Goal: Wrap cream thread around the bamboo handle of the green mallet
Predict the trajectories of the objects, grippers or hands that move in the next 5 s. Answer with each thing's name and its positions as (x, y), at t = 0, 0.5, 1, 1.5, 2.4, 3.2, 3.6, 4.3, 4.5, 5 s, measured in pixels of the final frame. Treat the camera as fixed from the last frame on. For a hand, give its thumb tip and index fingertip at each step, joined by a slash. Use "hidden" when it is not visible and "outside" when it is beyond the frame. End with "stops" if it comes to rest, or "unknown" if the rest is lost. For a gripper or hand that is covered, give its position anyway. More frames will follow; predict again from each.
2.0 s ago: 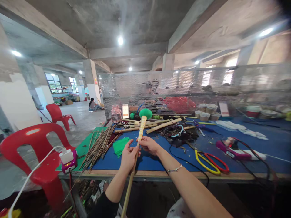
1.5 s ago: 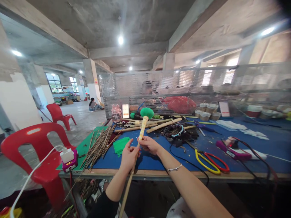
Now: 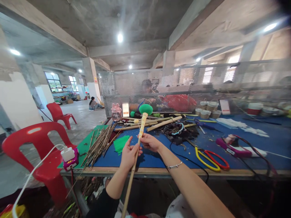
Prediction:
left hand: (139, 143)/(132, 137) (141, 144)/(139, 147) unknown
right hand: (140, 139)/(140, 138) (140, 139)/(140, 138) (136, 142)/(138, 142) (136, 141)/(139, 141) (135, 144)/(137, 143) (142, 137)/(142, 136) (142, 136)/(142, 136) (143, 140)/(142, 138) stops

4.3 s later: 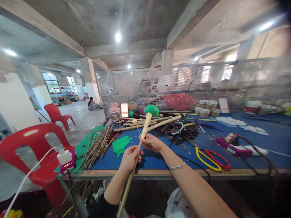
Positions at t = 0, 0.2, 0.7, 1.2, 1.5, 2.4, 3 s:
left hand: (142, 147)/(141, 149) (144, 149)/(140, 146) (142, 146)/(138, 144) (143, 147)/(138, 143) (141, 146)/(136, 141) stops

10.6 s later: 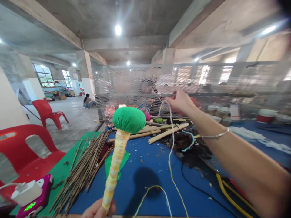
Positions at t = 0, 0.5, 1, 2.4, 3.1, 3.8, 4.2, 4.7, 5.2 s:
green-headed bamboo mallet: hidden outside (139, 198) (139, 180) (141, 177) (137, 172) (134, 166) (131, 168) (136, 168)
cream thread: (171, 154) (181, 178) outside outside outside (167, 207) (163, 201) outside (168, 209)

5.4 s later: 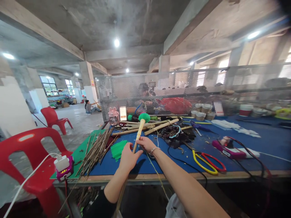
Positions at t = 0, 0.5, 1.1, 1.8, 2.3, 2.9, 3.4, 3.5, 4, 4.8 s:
left hand: (140, 148)/(134, 143) (139, 148)/(138, 150) (139, 147)/(137, 152) (137, 147)/(138, 152) (137, 147)/(138, 153) (137, 148)/(133, 144) (138, 148)/(133, 143) (139, 150)/(132, 143) (128, 146)/(126, 147) (138, 149)/(138, 154)

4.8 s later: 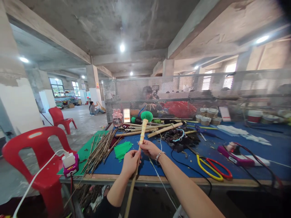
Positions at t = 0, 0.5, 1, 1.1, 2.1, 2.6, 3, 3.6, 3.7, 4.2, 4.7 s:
left hand: (141, 150)/(141, 156) (141, 150)/(135, 144) (141, 150)/(133, 143) (141, 150)/(134, 144) (140, 149)/(135, 144) (140, 149)/(135, 144) (141, 150)/(134, 144) (140, 149)/(133, 144) (140, 149)/(135, 145) (139, 148)/(134, 144) (143, 152)/(137, 146)

